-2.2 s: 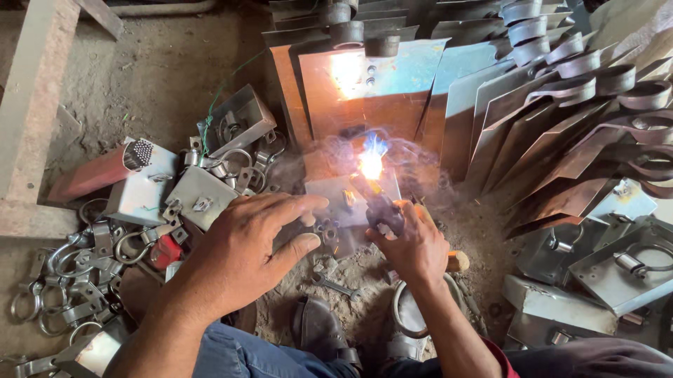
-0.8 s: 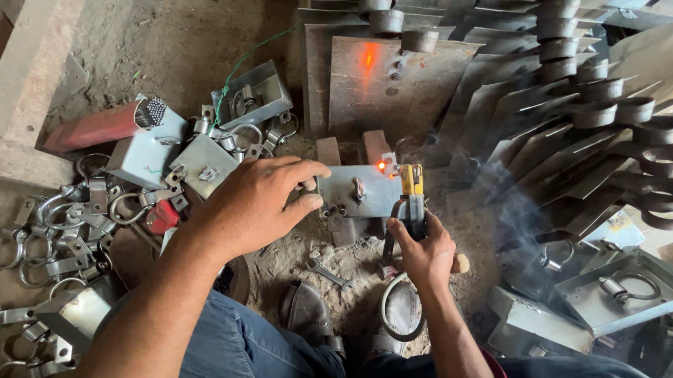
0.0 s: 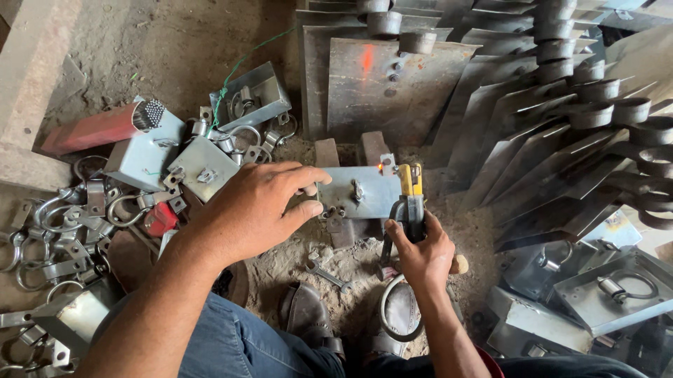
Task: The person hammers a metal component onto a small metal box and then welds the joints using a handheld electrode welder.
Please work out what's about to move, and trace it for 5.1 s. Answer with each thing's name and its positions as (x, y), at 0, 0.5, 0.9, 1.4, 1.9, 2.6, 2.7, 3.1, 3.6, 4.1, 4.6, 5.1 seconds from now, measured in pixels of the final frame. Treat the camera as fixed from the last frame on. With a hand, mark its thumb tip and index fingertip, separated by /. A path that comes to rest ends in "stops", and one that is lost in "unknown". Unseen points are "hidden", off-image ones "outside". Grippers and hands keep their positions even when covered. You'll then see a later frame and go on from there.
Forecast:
yellow and black electrode holder: (413, 200) (414, 202) (415, 203) (421, 203) (406, 204) (417, 201) (415, 202) (415, 209) (424, 210) (443, 193) (437, 193) (432, 199)
left hand: (316, 209)/(320, 178) (322, 211)/(326, 181) (324, 213)/(328, 184) (326, 215)/(330, 188) (325, 216)/(329, 190) (324, 218)/(328, 191) (324, 219)/(329, 192) (323, 218)/(327, 189) (324, 220)/(331, 189) (332, 239)/(337, 208) (371, 351)/(379, 306) unknown
right hand: (389, 223)/(414, 214) (392, 225)/(416, 215) (392, 226)/(414, 215) (406, 216)/(408, 212) (389, 236)/(418, 218) (396, 222)/(411, 217) (394, 221)/(411, 213) (395, 227)/(403, 222) (399, 224)/(420, 220) (415, 219)/(425, 215) stops

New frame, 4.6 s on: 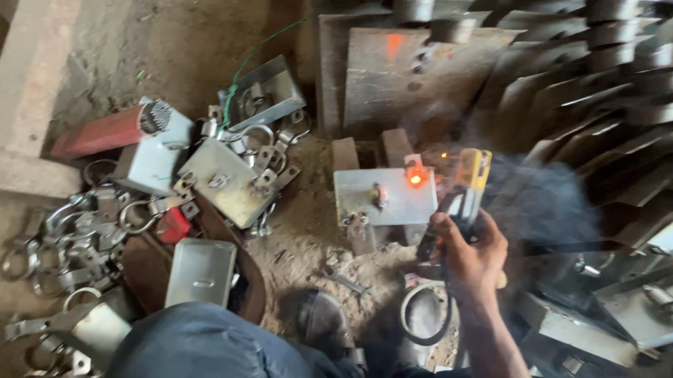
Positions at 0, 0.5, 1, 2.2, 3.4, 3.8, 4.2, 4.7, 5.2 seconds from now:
yellow and black electrode holder: (468, 189) (456, 197) (456, 202) (473, 195) (460, 364) stops
small metal box with tabs and ring: (384, 196) (384, 196) (384, 196) (384, 196) (384, 196) (384, 196) (384, 196) (351, 191) (371, 190)
right hand: (438, 218)/(447, 211) (436, 215)/(446, 212) (431, 218)/(440, 219) (452, 209)/(456, 204) (472, 258)/(477, 254) (524, 235)/(528, 217) (323, 333)/(318, 306) (319, 328)/(318, 292) (319, 323)/(318, 286)

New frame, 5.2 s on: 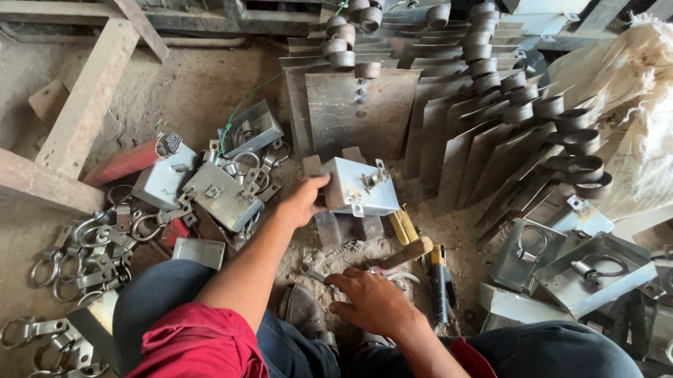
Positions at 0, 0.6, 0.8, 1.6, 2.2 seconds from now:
small metal box with tabs and ring: (360, 188) (357, 188) (333, 203) (324, 196) (323, 196)
left hand: (325, 172)/(332, 177) (353, 180)/(348, 174) (347, 170)/(349, 170) (294, 202)/(278, 175) (292, 188)/(298, 165)

